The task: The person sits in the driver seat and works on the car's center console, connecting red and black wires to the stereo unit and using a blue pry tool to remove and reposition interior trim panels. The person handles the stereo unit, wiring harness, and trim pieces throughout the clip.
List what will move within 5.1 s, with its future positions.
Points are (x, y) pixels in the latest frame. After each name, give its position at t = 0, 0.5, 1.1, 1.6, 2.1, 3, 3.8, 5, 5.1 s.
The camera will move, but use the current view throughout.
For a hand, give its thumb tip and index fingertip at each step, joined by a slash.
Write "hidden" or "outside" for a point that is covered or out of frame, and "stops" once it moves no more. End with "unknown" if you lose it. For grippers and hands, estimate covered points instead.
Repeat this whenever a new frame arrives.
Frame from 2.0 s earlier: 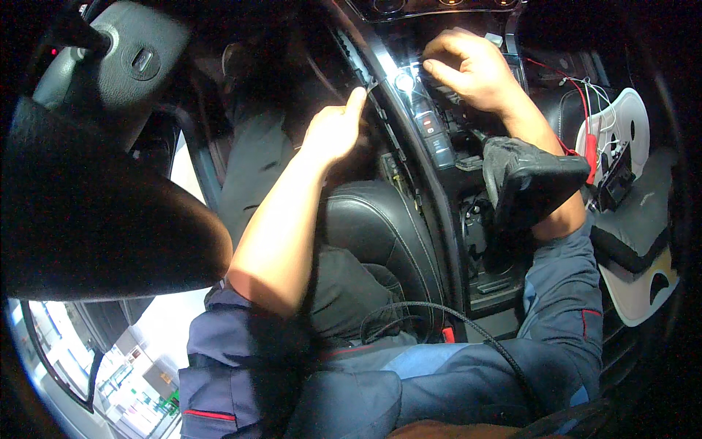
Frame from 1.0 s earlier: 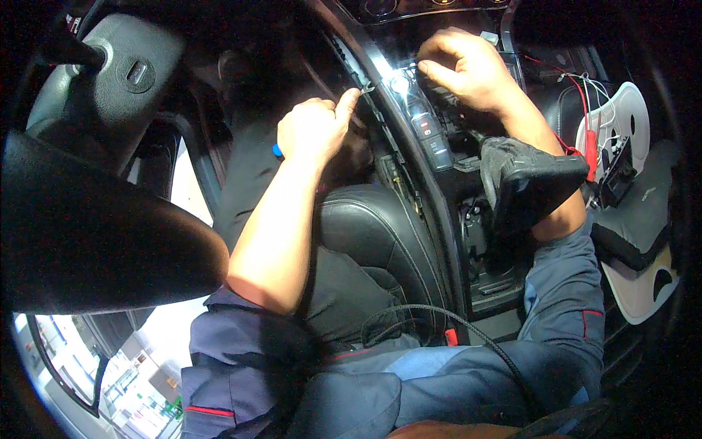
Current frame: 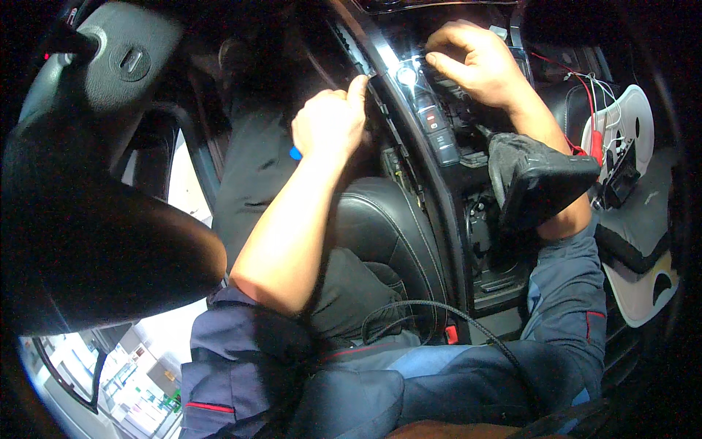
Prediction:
blue-handled pry tool: (331, 116) (328, 117) (310, 112) (339, 97) (338, 104) (316, 108) (316, 106) (308, 103) (298, 114)
left hand: (363, 80)/(344, 111) (360, 82)/(338, 111) (361, 80)/(316, 103) (352, 99)/(340, 107) (359, 85)/(344, 107) (359, 82)/(327, 105) (362, 84)/(331, 104) (340, 93)/(311, 103) (323, 101)/(299, 111)
right hand: (430, 59)/(432, 45) (430, 59)/(432, 47) (427, 59)/(430, 47) (401, 75)/(405, 55) (377, 89)/(403, 60) (386, 54)/(398, 56) (386, 54)/(396, 55) (390, 54)/(394, 53) (393, 50)/(393, 48)

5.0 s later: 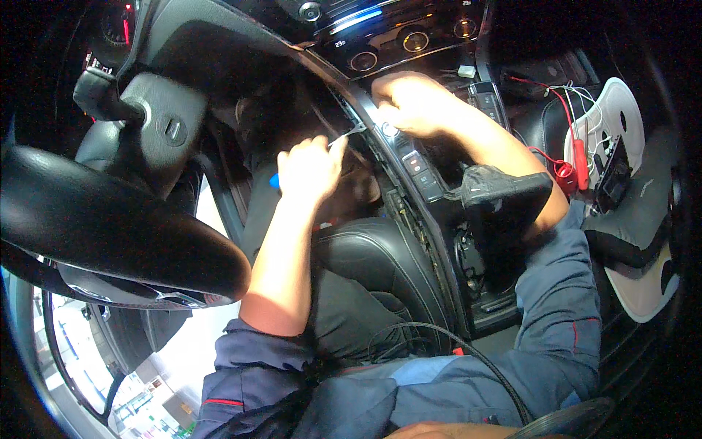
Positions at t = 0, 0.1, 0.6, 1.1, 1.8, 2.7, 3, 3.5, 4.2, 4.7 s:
blue-handled pry tool: (316, 155) (308, 165) (373, 92) (495, 56) (461, 67) (442, 80) (440, 80) (449, 78) (448, 75) (468, 72)
left hand: (342, 145)/(318, 154) (328, 153)/(309, 162) (335, 106)/(330, 94) (338, 126)/(332, 118) (341, 127)/(337, 117) (363, 97)/(346, 107) (368, 100)/(351, 114) (346, 94)/(346, 110) (339, 105)/(345, 104) (384, 131)/(378, 110)
right hand: (377, 109)/(383, 105) (378, 106)/(380, 102) (424, 110)/(413, 83) (508, 76)/(499, 66) (471, 71)/(466, 71) (462, 71)/(454, 70) (463, 72)/(454, 69) (465, 73)/(458, 70) (462, 62)/(461, 63) (498, 58)/(484, 53)

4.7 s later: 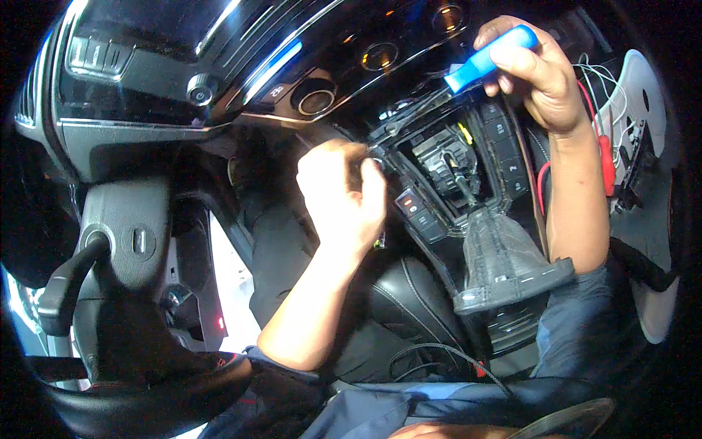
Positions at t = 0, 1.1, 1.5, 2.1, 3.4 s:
blue-handled pry tool: (463, 77) (467, 65) (529, 60) (554, 82) (629, 152)
left hand: (370, 165)/(358, 145) (399, 218)/(404, 201) (479, 325)/(473, 305) (477, 334)/(471, 326) (485, 316)/(491, 311)
right hand: (501, 54)/(480, 44) (528, 3)/(520, 24) outside (556, 23)/(547, 42) (633, 159)/(630, 157)

